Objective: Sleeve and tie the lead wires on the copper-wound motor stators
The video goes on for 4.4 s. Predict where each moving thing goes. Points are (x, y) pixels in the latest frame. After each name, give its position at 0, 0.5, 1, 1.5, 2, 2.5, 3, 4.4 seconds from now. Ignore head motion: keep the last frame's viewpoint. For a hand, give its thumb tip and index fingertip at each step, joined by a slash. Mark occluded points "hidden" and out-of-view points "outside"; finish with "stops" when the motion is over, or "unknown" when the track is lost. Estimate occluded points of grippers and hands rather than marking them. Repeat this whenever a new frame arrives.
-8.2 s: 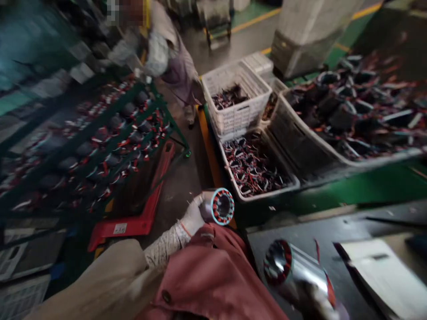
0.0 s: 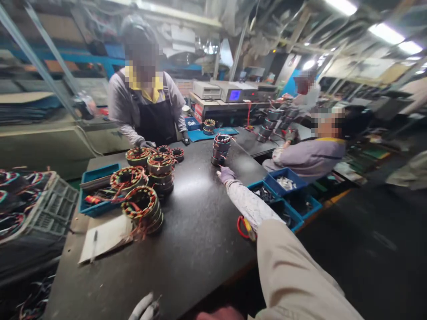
copper-wound stator with lead wires: (222, 142) (224, 156) (227, 173) (220, 208) (221, 209) (221, 209) (223, 211) (222, 207)
copper-wound stator with lead wires: (220, 152) (224, 166) (230, 184) hidden hidden hidden hidden hidden
copper-wound stator with lead wires: (218, 161) (224, 175) (232, 193) hidden hidden hidden hidden hidden
black insulating sleeve: hidden hidden hidden hidden hidden (249, 200) (251, 200) (241, 205)

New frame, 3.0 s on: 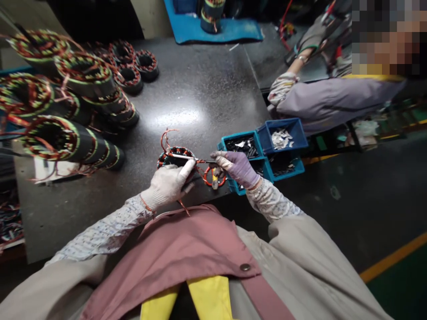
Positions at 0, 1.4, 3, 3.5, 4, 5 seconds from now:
copper-wound stator with lead wires: (177, 164) (174, 161) (173, 156) (178, 161) (178, 164) (179, 157)
black insulating sleeve: (209, 161) (200, 162) (197, 163) (204, 164) (204, 164) (199, 164)
right hand: (207, 159)/(204, 157) (248, 142)/(246, 144) (195, 165)/(192, 169) unknown

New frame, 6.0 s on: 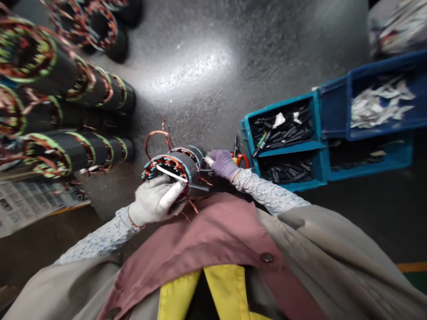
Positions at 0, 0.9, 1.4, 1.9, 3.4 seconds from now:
copper-wound stator with lead wires: (167, 176) (155, 207) (161, 204) (163, 199) hidden
copper-wound stator with lead wires: (183, 164) hidden hidden hidden (167, 172)
left hand: (187, 198)/(193, 181) (158, 165)/(167, 154) unknown
right hand: (207, 158)/(208, 163) (181, 187)/(175, 174) (182, 195)/(175, 173) (182, 194)/(175, 173) (139, 131)/(147, 133)

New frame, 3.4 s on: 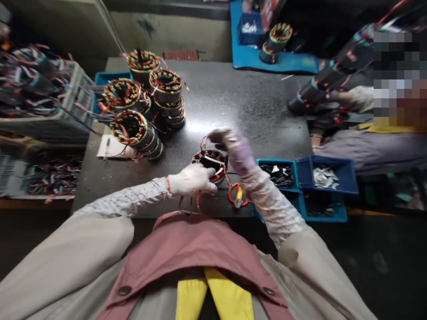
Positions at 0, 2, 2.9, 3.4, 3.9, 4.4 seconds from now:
copper-wound stator with lead wires: (210, 166) (213, 170) (211, 171) (210, 172) (209, 173) (202, 176)
left hand: (213, 189)/(212, 179) (207, 178)/(204, 178) (203, 178)/(202, 180) (204, 188)/(199, 173) (212, 184)/(207, 187) (210, 190)/(211, 188)
right hand: (234, 129)/(220, 135) (214, 182)/(214, 169) (211, 184)/(212, 170) (212, 183)/(212, 170) (212, 183)/(211, 170) (195, 150)/(191, 154)

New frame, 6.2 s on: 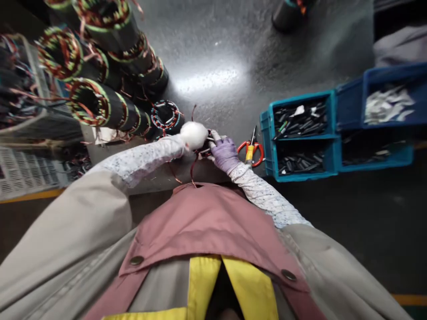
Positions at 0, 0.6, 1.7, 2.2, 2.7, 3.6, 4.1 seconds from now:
copper-wound stator with lead wires: (206, 144) (205, 145) (187, 149) (180, 144) (180, 144) hidden hidden
tall stack of blue-rimmed stators: (291, 12) (291, 12) (291, 12) (271, 31) (247, 53) (204, 129) (210, 128)
black insulating sleeve: hidden hidden hidden hidden hidden (309, 146) (263, 121)
left hand: (211, 143)/(207, 144) (200, 155)/(198, 152) (180, 145)/(185, 147) (151, 106)/(160, 107) outside (215, 129)/(216, 124) (199, 131)/(226, 130)
right hand: (210, 157)/(209, 144) (208, 158)/(209, 147) (225, 87)/(224, 81) unknown

